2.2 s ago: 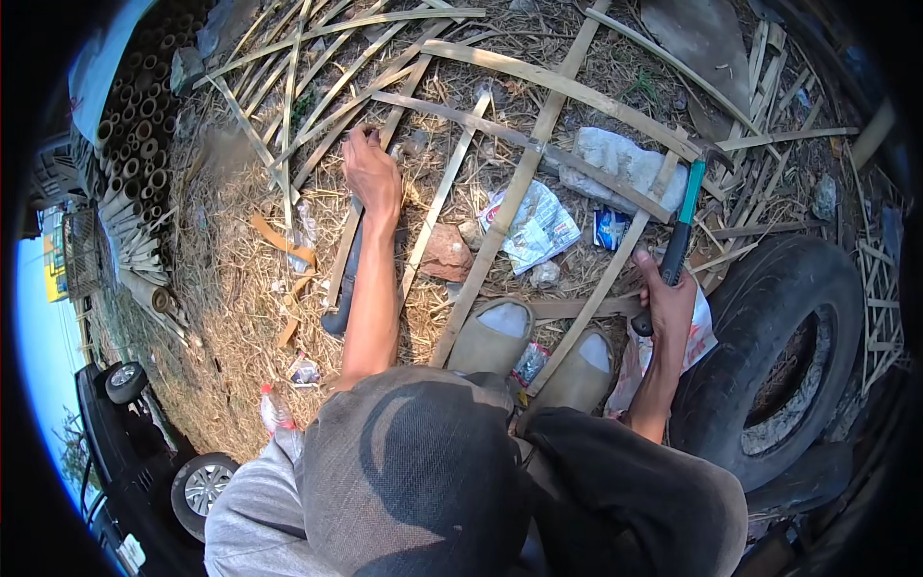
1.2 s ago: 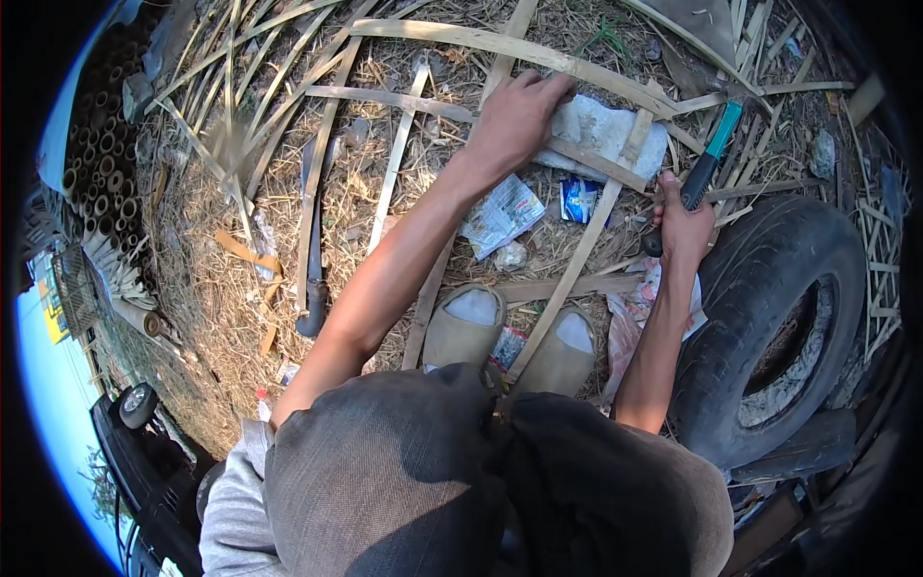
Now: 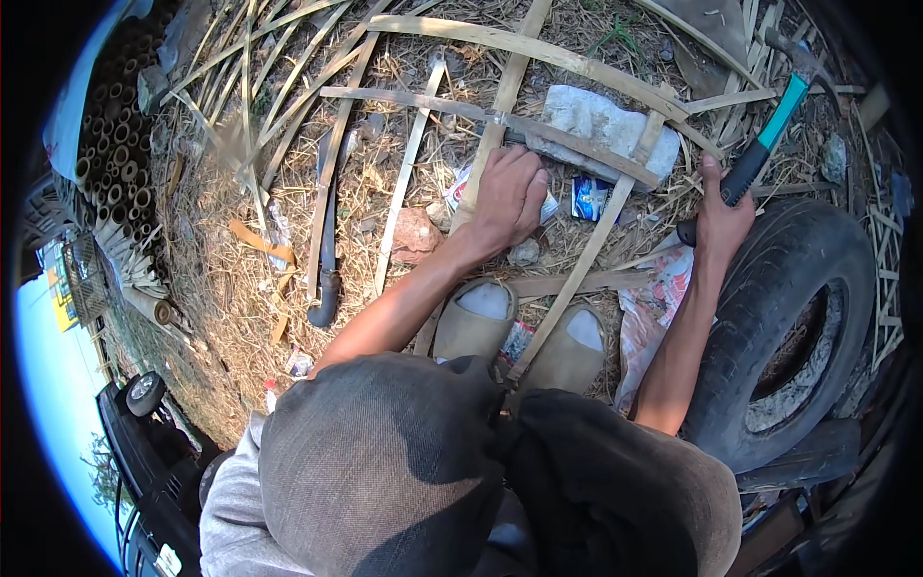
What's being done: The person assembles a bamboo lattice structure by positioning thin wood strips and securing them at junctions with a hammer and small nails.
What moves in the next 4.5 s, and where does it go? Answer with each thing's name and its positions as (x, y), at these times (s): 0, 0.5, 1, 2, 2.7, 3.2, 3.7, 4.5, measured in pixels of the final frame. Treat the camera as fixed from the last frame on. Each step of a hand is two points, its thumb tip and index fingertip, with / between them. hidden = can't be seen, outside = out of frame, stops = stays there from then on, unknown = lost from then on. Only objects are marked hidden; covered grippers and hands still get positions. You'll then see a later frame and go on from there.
claw hammer with green and black handle: (769, 136) (716, 101) (717, 107) (716, 113) (715, 111) (708, 106) (691, 96) (700, 99)
thin grey-brown bamboo strip: (498, 117) (507, 79) (507, 80) (506, 74) (502, 74) (494, 89) (494, 86) (508, 84)
left hand: (545, 175)/(540, 176) (584, 184)/(544, 126) (646, 167)/(625, 125) (639, 158)/(620, 126) (569, 97)/(580, 74) (566, 110)/(582, 93) (563, 108)/(572, 91) (580, 114)/(589, 100)
right hand: (712, 156)/(709, 173) (679, 147)/(680, 142) (679, 147)/(681, 150) (681, 157)/(678, 152) (681, 145)/(681, 163) (661, 142)/(678, 158) (650, 141)/(674, 159) (663, 140)/(680, 155)

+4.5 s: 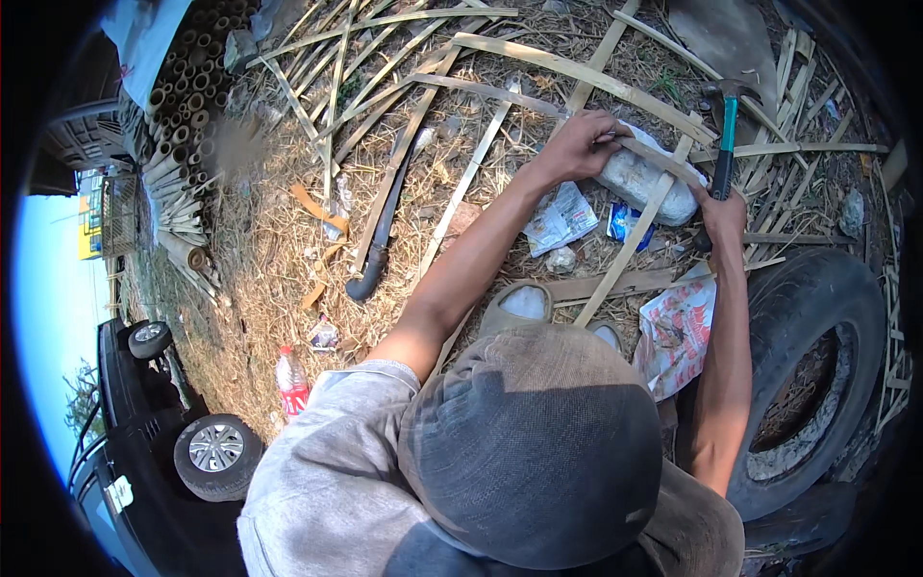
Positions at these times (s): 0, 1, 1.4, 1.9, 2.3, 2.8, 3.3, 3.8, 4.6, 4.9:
claw hammer with green and black handle: (727, 147) (727, 152) (726, 151) (737, 147) (712, 145) (708, 145) (709, 144) (714, 145) (712, 149) (732, 146)
thin grey-brown bamboo strip: (565, 115) (563, 135) (559, 135) (557, 134) (561, 133) (559, 132) (559, 130) (564, 130) stops
left hand: (622, 147)/(630, 136) (613, 171)/(627, 159) (618, 173)/(624, 159) (622, 172)/(627, 163) (621, 171)/(626, 160) (626, 146)/(642, 160) (658, 169)/(662, 167) (658, 167)/(663, 168) (662, 188)/(666, 181) (665, 188)/(670, 183)
right hand: (692, 182)/(706, 198) (690, 187)/(706, 201) (690, 184)/(706, 202) (676, 185)/(714, 208) (661, 192)/(700, 210) (658, 188)/(696, 206) (658, 190)/(697, 201) (671, 189)/(695, 203) (674, 196)/(699, 204) (712, 174)/(725, 209)

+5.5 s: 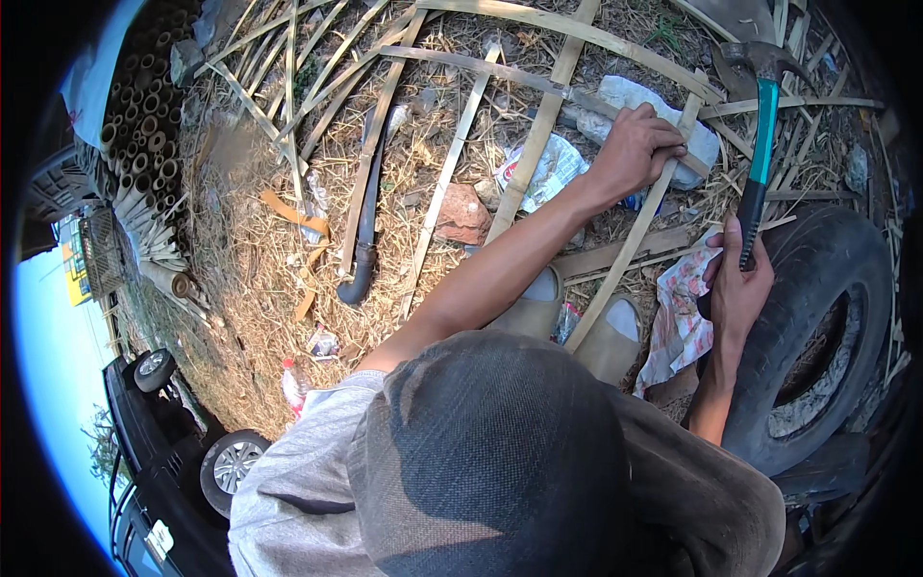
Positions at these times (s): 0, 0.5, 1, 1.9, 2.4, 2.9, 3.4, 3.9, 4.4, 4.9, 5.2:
claw hammer with green and black handle: (761, 156) (755, 224) (719, 243) (728, 246) (743, 248) (718, 248) (706, 253) (699, 242) (699, 242) (739, 244) (715, 243)
left hand: (678, 155)/(683, 150) (675, 157)/(681, 152) (676, 157)/(682, 147) (673, 158)/(683, 150) (676, 159)/(686, 152) (674, 159)/(685, 150) (663, 162)/(677, 154) stops
right hand: (732, 223)/(723, 230) (718, 276)/(704, 287) (701, 301)/(703, 300) (698, 300)/(700, 305) (703, 301)/(704, 300) (695, 303)/(697, 305) (686, 303)/(690, 310) (684, 300)/(688, 311) (682, 290)/(688, 282) (708, 274)/(696, 287) (691, 281)/(688, 287)

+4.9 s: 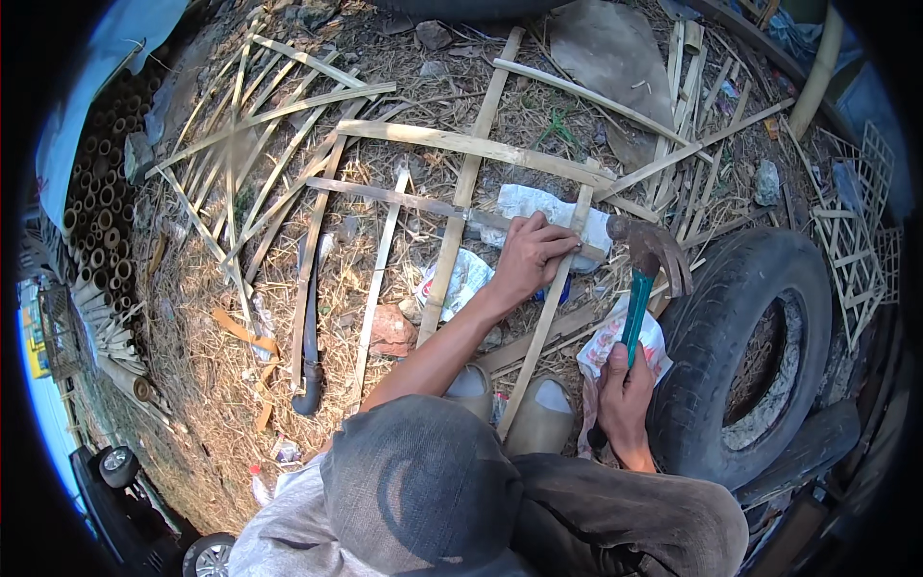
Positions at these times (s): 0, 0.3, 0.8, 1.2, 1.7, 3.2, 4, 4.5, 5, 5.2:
claw hammer with green and black handle: (637, 309) (616, 314) (622, 313) (610, 314) (621, 319) (606, 310) (606, 310) (608, 315) (601, 318) (590, 322)
right hand: (611, 344)/(605, 356) (598, 352)/(599, 357) (604, 349)/(604, 355) (596, 350)/(597, 355) (600, 355)/(598, 361) (593, 345)/(589, 356) (597, 346)/(591, 356) (593, 350)/(592, 361) (586, 352)/(586, 366) (581, 352)/(585, 367)

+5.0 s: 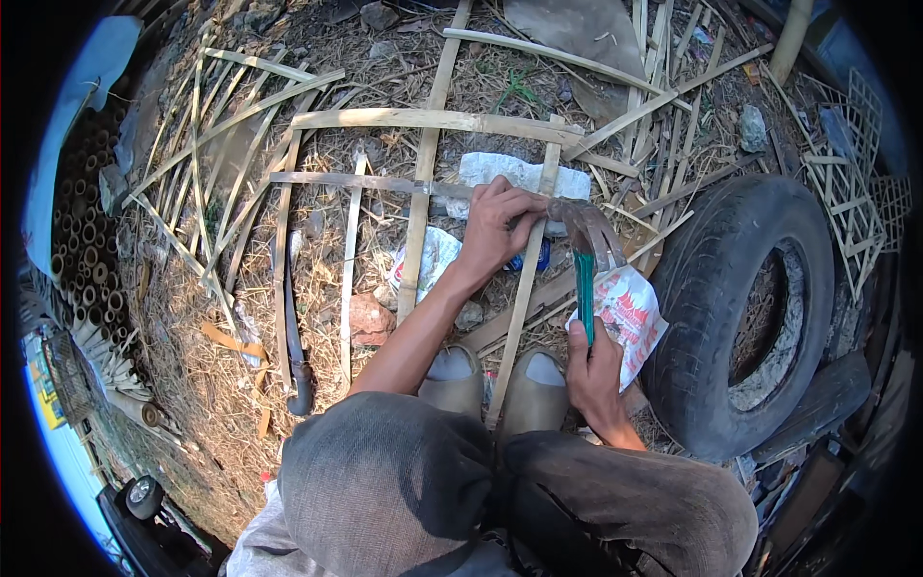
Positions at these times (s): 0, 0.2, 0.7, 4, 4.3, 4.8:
claw hammer with green and black handle: (586, 284) (574, 290) (577, 282) (572, 271) (572, 274) (567, 281)
thin grey-brown bamboo strip: (423, 188) (419, 191) (419, 190) (441, 177) stops
left hand: (532, 217)/(542, 208) (530, 216)/(539, 209) (533, 215)/(539, 206) (314, 36)/outside (447, 287)/(459, 10) (320, 393)/(272, 16)
right hand: (573, 322)/(575, 337) (567, 322)/(574, 339) (568, 319)/(574, 337) (562, 307)/(562, 323) (565, 309)/(566, 326) (558, 318)/(563, 333)

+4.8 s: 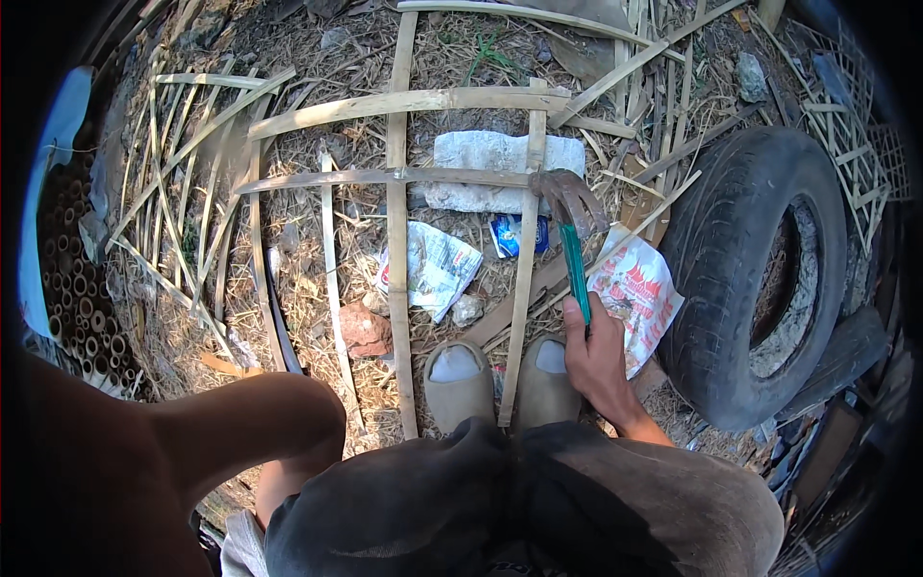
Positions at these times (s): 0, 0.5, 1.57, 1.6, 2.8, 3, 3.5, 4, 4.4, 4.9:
claw hammer with green and black handle: (574, 260) (572, 259) (604, 267) (609, 266) (596, 256) (615, 257) (604, 253) (608, 253) (601, 252) (600, 258)
right hand: (569, 303)/(575, 316) (567, 299)/(575, 314) (586, 316)/(581, 330) (590, 314)/(585, 327) (587, 298)/(589, 303) (597, 303)/(596, 314) (597, 301)/(599, 310) (599, 298)/(595, 309) (591, 298)/(591, 308) (590, 301)/(592, 312)

